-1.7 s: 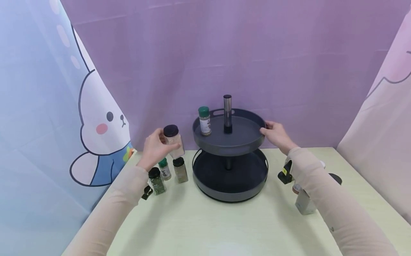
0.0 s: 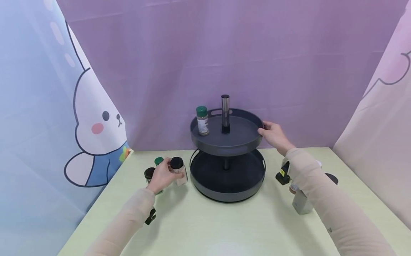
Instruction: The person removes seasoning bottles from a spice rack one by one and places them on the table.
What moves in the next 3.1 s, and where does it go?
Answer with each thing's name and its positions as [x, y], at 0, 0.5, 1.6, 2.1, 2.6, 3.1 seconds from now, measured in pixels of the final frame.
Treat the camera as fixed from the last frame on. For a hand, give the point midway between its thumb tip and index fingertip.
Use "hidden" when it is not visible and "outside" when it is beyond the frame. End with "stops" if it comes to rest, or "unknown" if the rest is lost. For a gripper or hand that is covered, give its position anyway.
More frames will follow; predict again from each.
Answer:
black-capped jar of pale seasoning: [179, 171] [181, 178] [183, 183] stops
left hand: [178, 168] [180, 175] [182, 180] [182, 180] [176, 171] unknown

